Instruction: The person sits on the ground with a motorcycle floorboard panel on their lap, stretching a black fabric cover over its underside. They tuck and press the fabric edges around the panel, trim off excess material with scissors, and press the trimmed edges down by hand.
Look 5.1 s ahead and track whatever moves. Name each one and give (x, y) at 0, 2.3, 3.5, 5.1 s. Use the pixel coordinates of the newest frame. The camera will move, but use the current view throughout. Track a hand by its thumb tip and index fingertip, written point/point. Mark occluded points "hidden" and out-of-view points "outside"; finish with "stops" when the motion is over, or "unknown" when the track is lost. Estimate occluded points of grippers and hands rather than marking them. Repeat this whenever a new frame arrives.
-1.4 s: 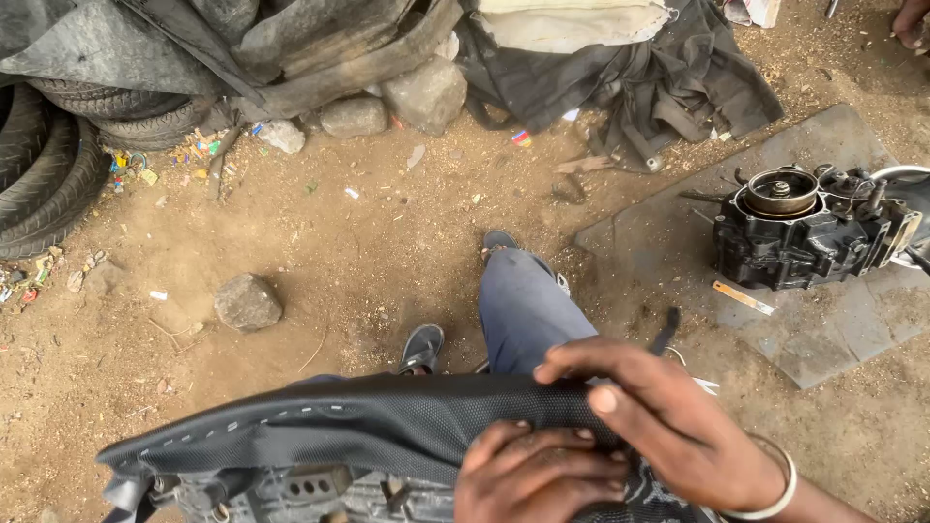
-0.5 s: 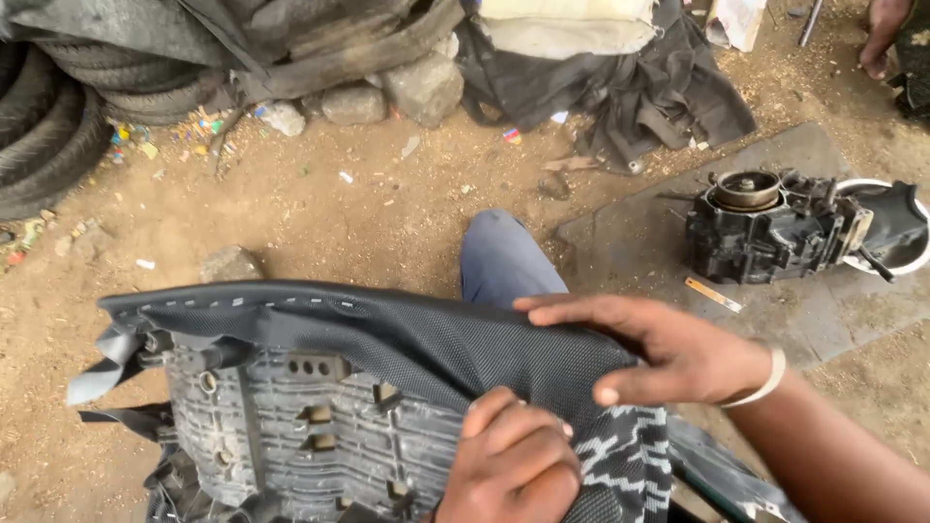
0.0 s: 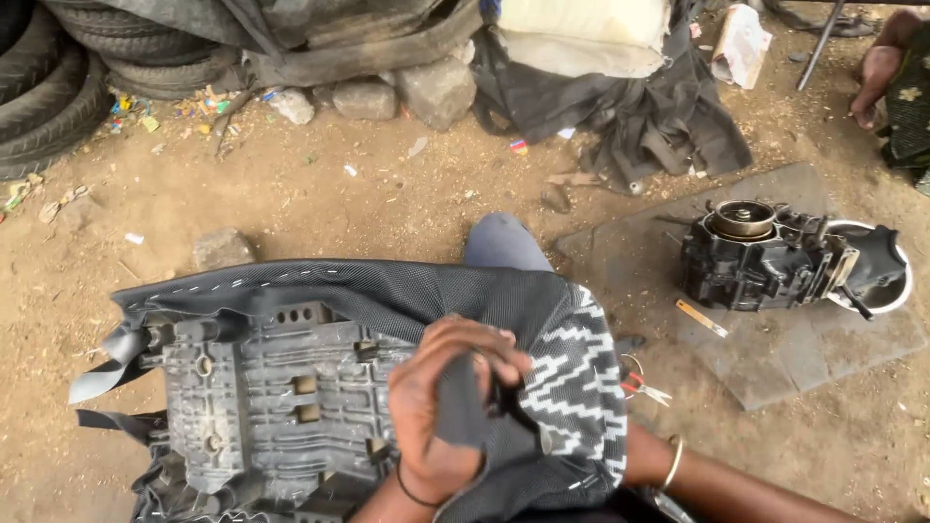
motorcycle seat panel with black fabric cover: (349, 400) (335, 343) (323, 314) (300, 359)
silver staple gun: (668, 506) (600, 357) (590, 291) (587, 303)
left hand: (501, 378)/(506, 370) (533, 438)/(521, 439) (479, 348)/(474, 337) (550, 414)/(542, 416)
right hand: (566, 461)/(547, 413) (635, 392)/(613, 362) (567, 350)/(562, 335) (567, 378)/(559, 354)

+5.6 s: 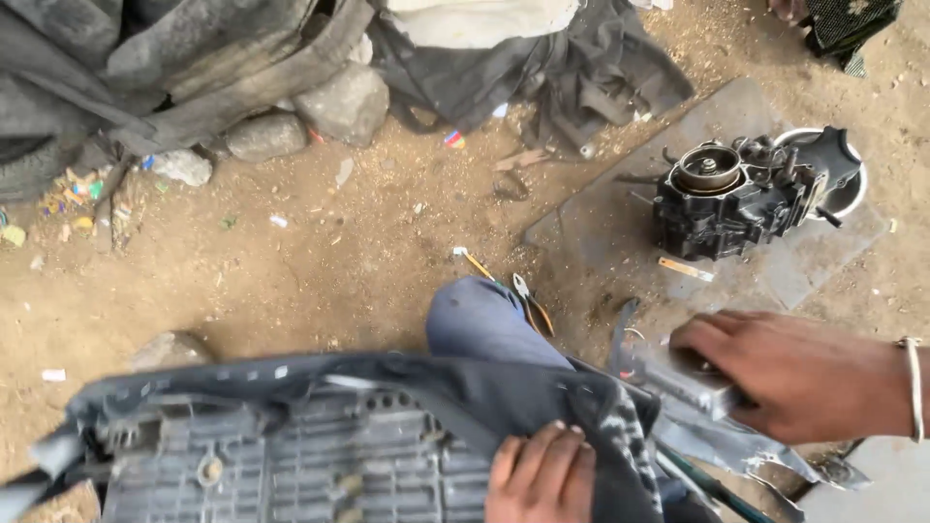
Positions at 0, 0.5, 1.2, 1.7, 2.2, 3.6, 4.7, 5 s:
motorcycle seat panel with black fabric cover: (349, 458) (318, 479) (332, 461) (341, 456) (333, 472) (486, 428) (444, 415) (433, 429)
silver staple gun: (690, 382) (594, 334) (591, 341) (584, 343) (583, 333) (657, 440) (622, 502) (586, 485)
left hand: (589, 466)/(586, 449) (617, 479)/(606, 459) (614, 452)/(609, 453) (619, 466)/(607, 458) (625, 451)/(618, 454) outside/(487, 502) (541, 511)/(530, 494) (525, 506)/(527, 505)
right hand: (727, 404)/(687, 358) (613, 387)/(587, 360) (617, 370)/(590, 347) (628, 359)/(592, 345) (582, 390)/(573, 358) (670, 477)/(622, 422) outside/(609, 486) outside/(621, 487)

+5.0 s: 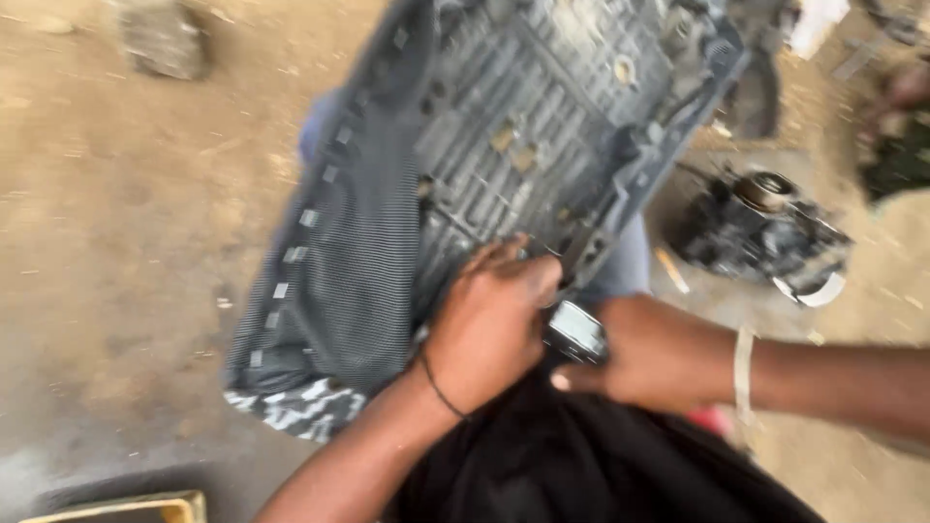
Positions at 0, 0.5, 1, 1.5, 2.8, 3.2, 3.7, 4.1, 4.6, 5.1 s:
motorcycle seat panel with black fabric cover: (487, 182) (475, 182) (504, 168) (516, 165) (508, 154) (473, 169) (519, 159) (477, 172) (491, 172) (496, 170)
silver staple gun: (578, 331) (590, 338) (652, 348) (585, 321) (614, 290) (604, 309) (620, 324) (625, 346) (623, 306) (605, 306)
left hand: (531, 304)/(540, 298) (554, 324)/(589, 250) (546, 257)/(559, 224) (563, 290)/(590, 268) (546, 313)/(569, 299) (550, 326)/(601, 270) (574, 326)/(598, 281) (542, 334)/(536, 297) (566, 338)/(585, 298) (566, 330)/(616, 289)
right hand: (563, 384)/(605, 351) (565, 361)/(565, 321) (658, 400)/(639, 338) (584, 379)/(624, 351) (621, 332)/(620, 305) (594, 329)/(588, 304) (624, 366)/(611, 304) (658, 404)/(614, 322) (641, 347)/(620, 324) (600, 324)/(595, 305)

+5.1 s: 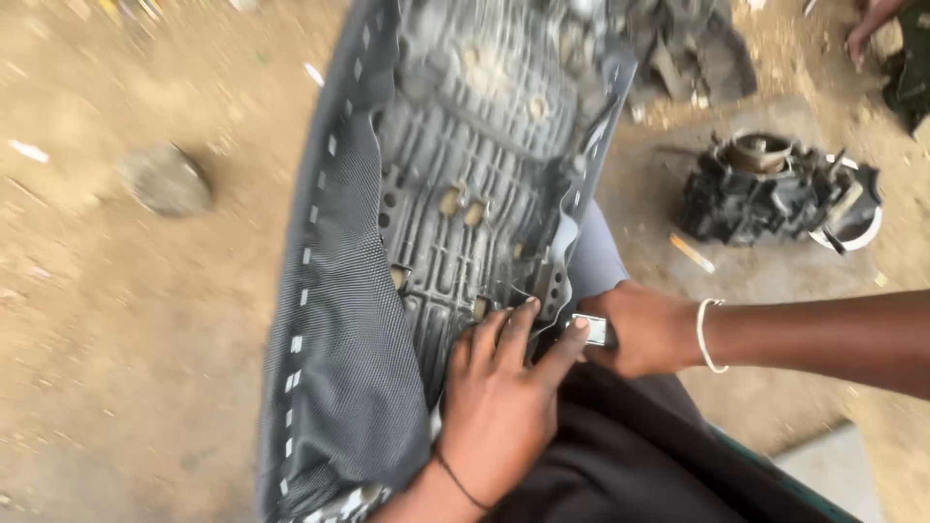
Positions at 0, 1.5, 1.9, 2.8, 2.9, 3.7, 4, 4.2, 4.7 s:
motorcycle seat panel with black fabric cover: (443, 240) (559, 208) (476, 231) (415, 264) (397, 281) (369, 268) (352, 256) (362, 252) (355, 277)
silver staple gun: (591, 331) (748, 308) (679, 271) (595, 272) (608, 292) (649, 362) (610, 349) (605, 352) (677, 346)
left hand: (546, 370)/(579, 321) (731, 162)/(666, 113) (700, 322)/(672, 240) (643, 264)/(617, 230) (625, 285)/(606, 255) (636, 305)/(618, 243) (656, 342)/(598, 260) (657, 332)/(600, 264) (643, 342)/(595, 259)
right hand: (590, 351)/(583, 332) (771, 316)/(749, 298) (689, 266)/(679, 268) (634, 299)/(632, 260) (646, 318)/(646, 270) (718, 352)/(702, 332) (686, 333)/(679, 318) (674, 327)/(669, 305) (740, 368)/(715, 314)

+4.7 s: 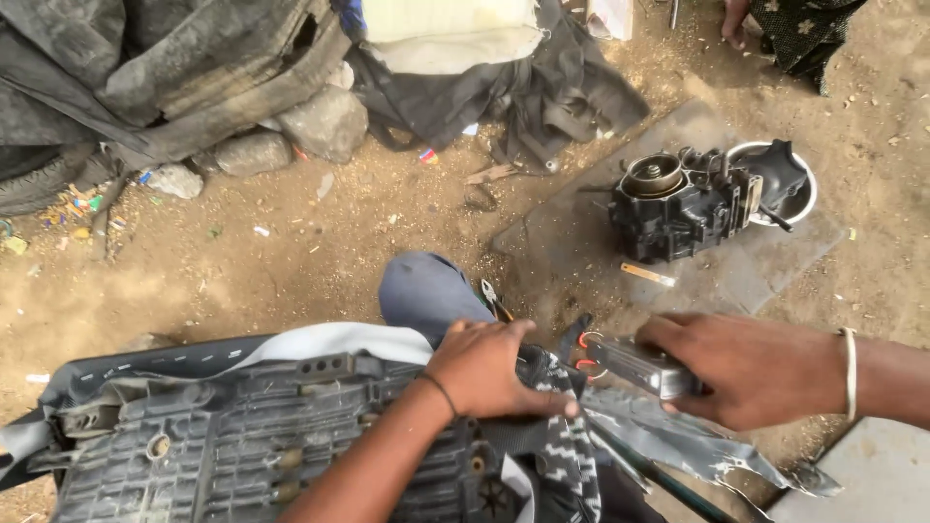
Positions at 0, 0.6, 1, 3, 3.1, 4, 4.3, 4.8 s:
motorcycle seat panel with black fabric cover: (298, 443) (287, 441) (286, 442) hidden hidden (415, 357) (367, 378) (336, 447)
silver staple gun: (647, 369) (478, 305) (478, 317) (611, 268) stops
red-handled scissors: (590, 353) (590, 353) (590, 353) (590, 353) (646, 345) (659, 286) (740, 206) (710, 325)
left hand: (569, 415)/(525, 328) (563, 400)/(516, 310) (556, 409)/(507, 323) unknown
right hand: (666, 413)/(636, 359) (582, 373)/(579, 349) (585, 353)/(571, 340) (627, 353)/(634, 353) (629, 383)/(628, 398) (654, 355)/(665, 356) (663, 278)/(664, 252) (643, 369)/(625, 316)

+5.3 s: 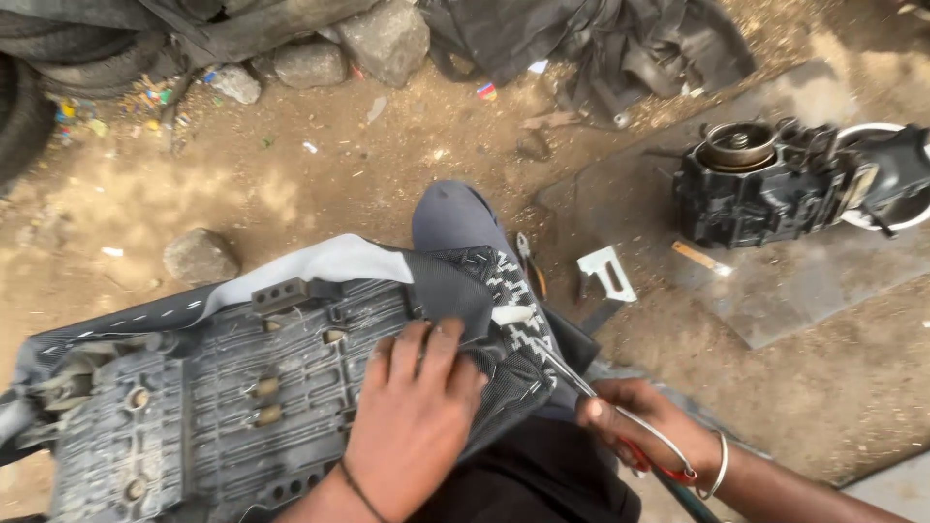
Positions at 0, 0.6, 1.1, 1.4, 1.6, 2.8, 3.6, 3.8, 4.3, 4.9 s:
motorcycle seat panel with black fabric cover: (283, 392) (311, 369) (326, 367) (345, 355) (340, 351) (305, 341) (307, 368) (310, 378) (310, 377) (289, 385)
red-handled scissors: (610, 414) (640, 432) (580, 418) (566, 405) (565, 404) hidden (587, 387) (587, 389) (600, 388) (584, 378)
left hand: (484, 386)/(467, 362) (544, 330)/(519, 328) (556, 329)/(516, 337) (546, 333)/(524, 346) (543, 336)/(520, 354) (507, 392)/(487, 389) (530, 398)/(515, 392) (532, 403)/(518, 392) (527, 403)/(517, 396) (524, 426)/(516, 421)
right hand: (589, 411)/(591, 433) (666, 415)/(597, 457) (603, 390)/(552, 451) (585, 375)/(527, 435) (588, 378)/(527, 429) (542, 392)/(528, 444) (600, 340)/(560, 429) (596, 329)/(560, 419) (597, 332)/(578, 424) (566, 326)/(574, 401)

